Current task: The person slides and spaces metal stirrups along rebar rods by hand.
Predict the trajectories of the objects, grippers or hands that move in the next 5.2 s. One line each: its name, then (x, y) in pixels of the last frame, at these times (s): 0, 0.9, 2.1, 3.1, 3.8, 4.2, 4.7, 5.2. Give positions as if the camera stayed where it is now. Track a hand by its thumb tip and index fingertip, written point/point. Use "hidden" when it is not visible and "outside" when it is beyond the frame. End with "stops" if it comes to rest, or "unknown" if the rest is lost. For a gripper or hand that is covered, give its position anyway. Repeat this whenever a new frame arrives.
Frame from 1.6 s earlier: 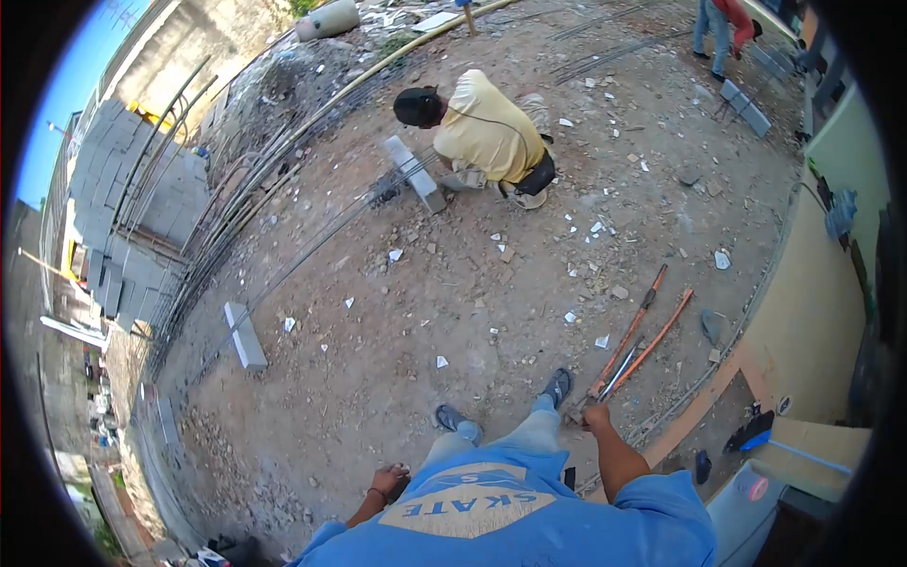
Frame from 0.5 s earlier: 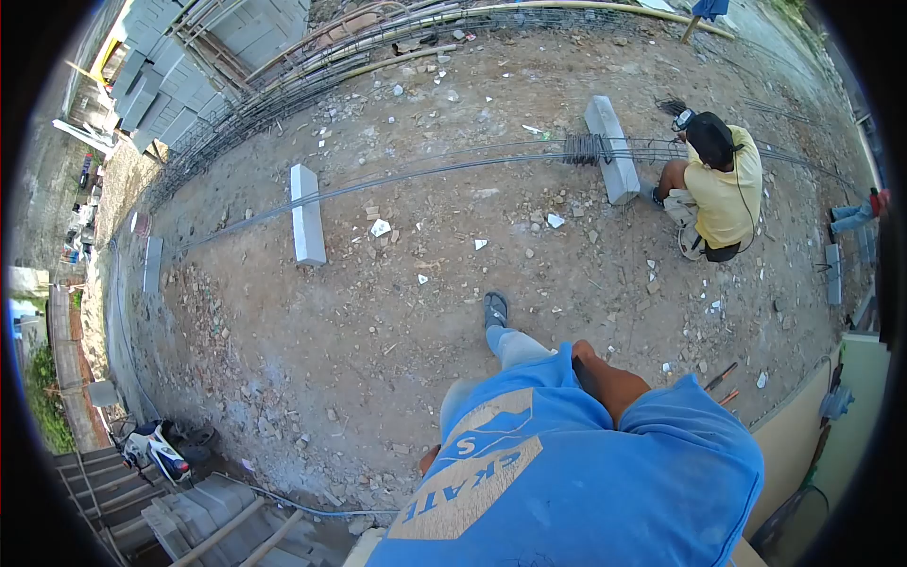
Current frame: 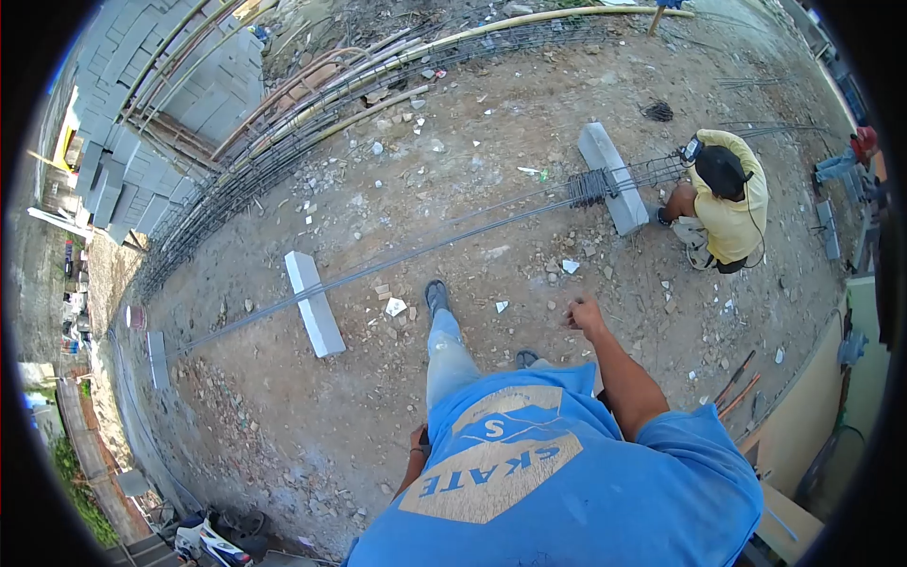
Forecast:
large bunch of metal stirrups: (588, 187) (588, 187) (590, 186) (556, 195) (488, 218) stops
left hand: (427, 423)/(430, 421) (389, 183)/(391, 188) (600, 167)/(598, 171) (559, 183)/(557, 187) (481, 215)/(486, 207) (476, 208)/(481, 194) (524, 184)/(518, 187) (523, 196)/(523, 194)
right hand: (570, 305)/(567, 309) (559, 240)/(554, 245) (606, 190)/(604, 203) (572, 196)/(572, 207) (480, 218)/(490, 237) (489, 241)/(501, 256) (538, 214)/(544, 215) (563, 206)/(564, 205)

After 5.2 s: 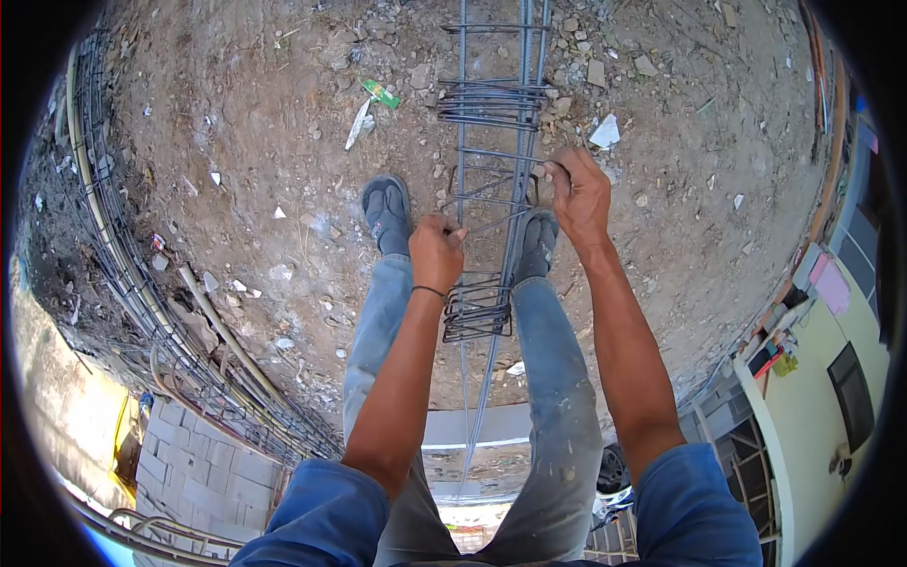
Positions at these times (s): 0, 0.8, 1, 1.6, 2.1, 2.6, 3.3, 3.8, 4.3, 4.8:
long steel rebar rods: (489, 248) (489, 248) (489, 248) (489, 248) (482, 224) (486, 237) (489, 221) stops
left hand: (457, 229)/(453, 227) (461, 266)/(460, 257) (463, 294)/(461, 281) (472, 248)/(461, 231) (450, 231)/(440, 218) (452, 229)/(443, 216) (446, 225)/(432, 211) (444, 221)/(434, 209) (442, 213)/(434, 203) (461, 219)/(452, 208)
right hand: (553, 167)/(553, 163) (516, 201)/(533, 181) (520, 203)/(546, 185) (499, 90)/(521, 79) (516, 61)/(571, 54) (488, 185)/(521, 139) (564, 14)/(581, 28) outside (529, 79)/(557, 67) outside

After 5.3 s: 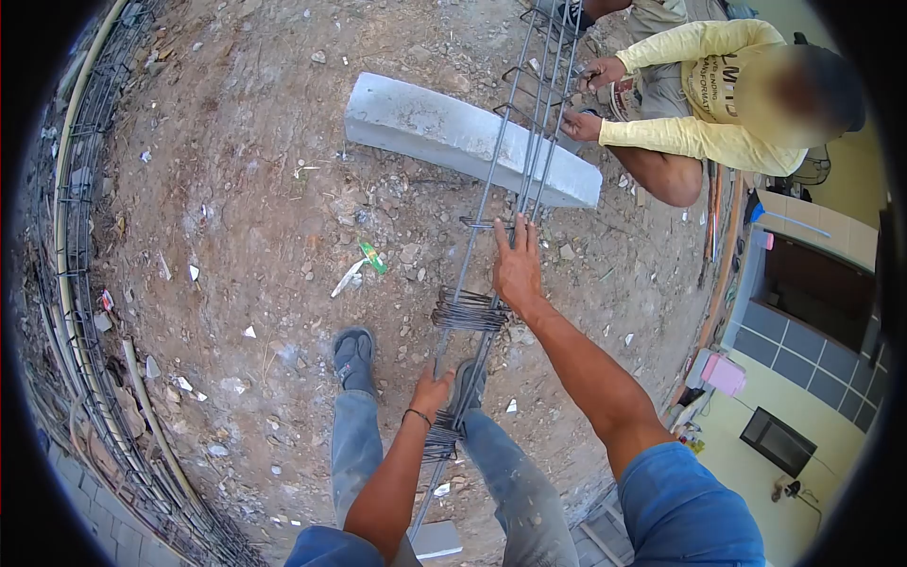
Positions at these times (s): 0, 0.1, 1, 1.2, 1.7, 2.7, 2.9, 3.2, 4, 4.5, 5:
small bunch of metal stirrups: (471, 310) (471, 310) (471, 310) (471, 310) (471, 310) (471, 310) (471, 310) (471, 310) (474, 320) (462, 370) (461, 369)
single metal stirrup: (527, 119) (527, 119) (528, 120) (534, 132) (519, 192) (522, 175) (513, 180) (513, 180) (513, 180) (513, 180) hidden
single metal stirrup: (493, 224) (497, 217) (548, 198) (548, 198) (548, 198) (500, 224) (511, 216) (495, 260) (484, 279) stops
long steel rebar rods: (458, 371) (459, 366) (468, 273) (468, 278) (461, 291) (438, 393) stops
left hand: (449, 370)/(438, 361) (444, 364)/(427, 356) (488, 224)/(505, 245) (501, 222)/(523, 243) (509, 225)/(532, 246) (451, 222)/(451, 228) (474, 208)/(451, 197) (471, 250)/(455, 247) (461, 317)/(436, 296) (450, 359)/(430, 340) (452, 341)/(446, 319)
right hand: (506, 256)/(500, 220) (513, 259)/(508, 221) (535, 128)/(532, 117) (546, 141)/(541, 134) (543, 193)/(535, 186) (540, 195)/(548, 177) (520, 222)/(530, 217) (501, 257)/(506, 265) (484, 307)/(491, 297) (488, 345)/(487, 338) (490, 333)/(498, 321)

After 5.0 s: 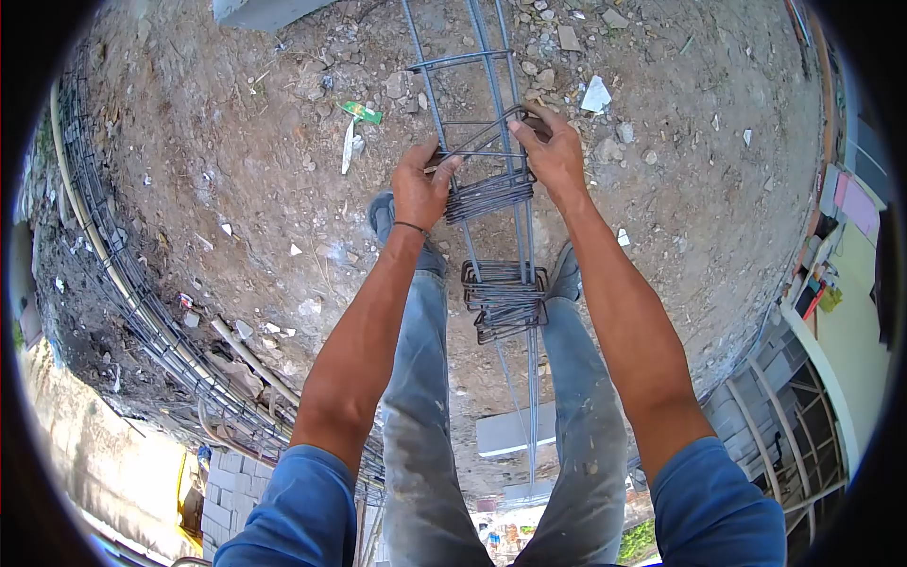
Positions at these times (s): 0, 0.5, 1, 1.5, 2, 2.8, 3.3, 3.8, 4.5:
large bunch of metal stirrups: (506, 299) (506, 299) (506, 299) (506, 299) (514, 317) (516, 353) stops
single metal stirrup: (482, 135) (474, 124) (485, 157) (479, 145) (479, 145) (479, 156) (486, 182) stops
single metal stirrup: hidden hidden hidden hidden hidden hidden hidden (519, 329) (512, 306)
left hand: (457, 160)/(439, 133) (433, 135)/(431, 128) (434, 173)/(440, 159) (441, 157)/(449, 153) (494, 292)/(485, 279) (449, 149)/(453, 140) (462, 177)/(455, 171) (498, 324)/(475, 296) (499, 332)/(478, 301)
right hand: (508, 130)/(526, 113) (497, 168)/(530, 139) (517, 207)/(531, 162) (513, 200)/(524, 160) (509, 292)/(525, 274) (502, 138)/(515, 125) (515, 168)/(524, 171) (544, 314)/(553, 274) (535, 319)/(536, 286)

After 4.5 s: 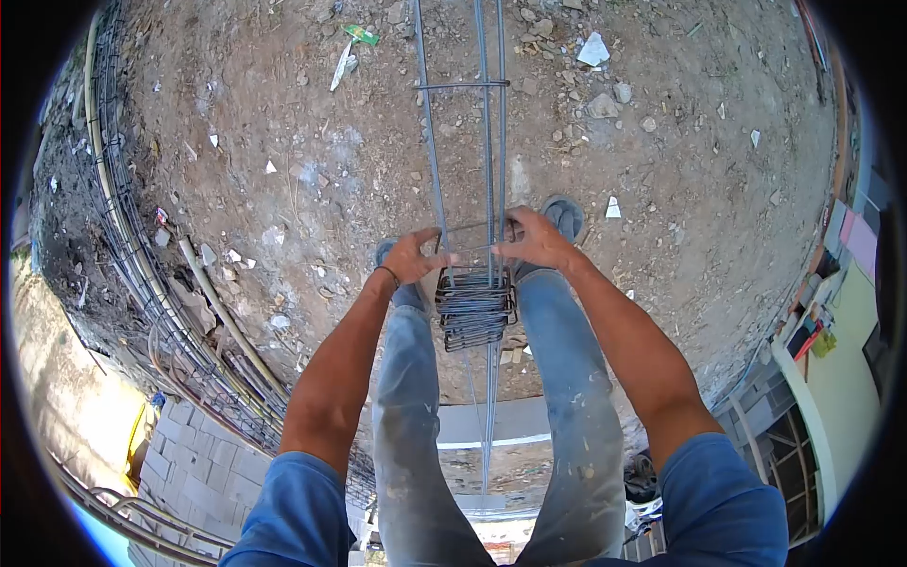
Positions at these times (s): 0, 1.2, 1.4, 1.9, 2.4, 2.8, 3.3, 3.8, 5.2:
large bunch of metal stirrups: (475, 308) (469, 322) (469, 321) (474, 367) (475, 396) (475, 396) (485, 400) (475, 398) (480, 393)
single metal stirrup: (475, 238) (470, 198) (470, 198) (470, 198) (470, 198) (470, 198) (470, 198) hidden hidden
left hand: (454, 261)/(438, 229) (447, 298)/(441, 267) (453, 291)/(445, 266) (460, 345)/(456, 328) (451, 295)/(429, 266) (450, 285)/(442, 263) (475, 391)/(464, 361) (465, 389)/(462, 363) (451, 416)/(445, 410)
right hand: (497, 250)/(505, 218) (488, 306)/(506, 268) (489, 290)/(501, 263) (488, 349)/(495, 328) (495, 310)/(514, 278) (500, 293)/(512, 267) (502, 398)/(504, 362) (490, 391)/(496, 361) (517, 412)/(514, 408)

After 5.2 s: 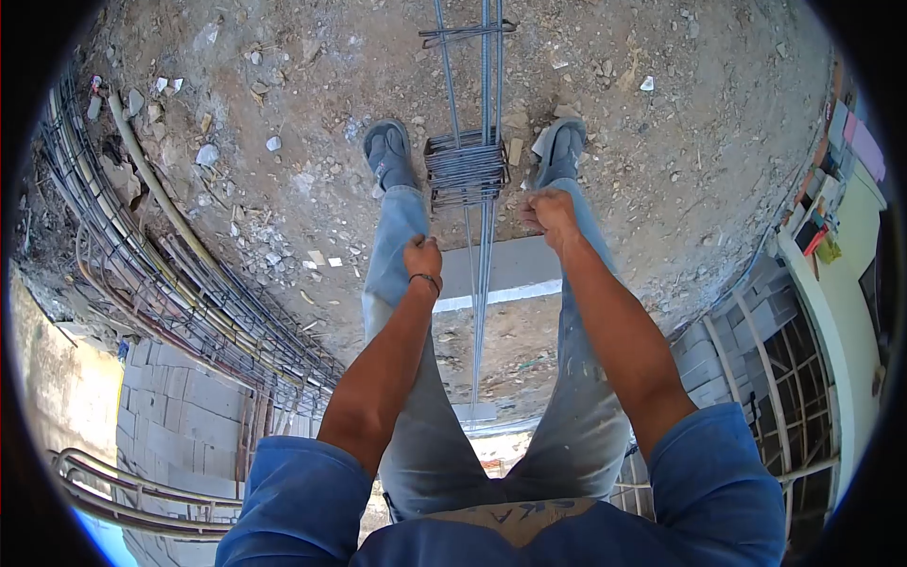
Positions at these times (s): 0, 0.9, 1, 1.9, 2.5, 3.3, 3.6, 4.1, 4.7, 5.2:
large bunch of metal stirrups: (466, 169) (466, 169) (466, 169) (466, 169) (480, 172) stops
left hand: (428, 233)/(419, 230) (477, 258)/(473, 261) (475, 260)/(470, 263) (458, 230)/(451, 218) (436, 159)/(453, 162) (453, 186)/(449, 168) (455, 194)/(452, 177) (455, 192)/(458, 189) (451, 203)/(450, 195) (453, 193)/(430, 174)
right hand: (531, 200)/(526, 197) (486, 257)/(491, 256) (492, 257)/(496, 255) (501, 255)/(503, 252) (462, 233)/(468, 233) (520, 208)/(522, 202) (523, 193)/(525, 185) (528, 186)/(526, 182) (527, 188)/(526, 178) (520, 193)/(535, 172)

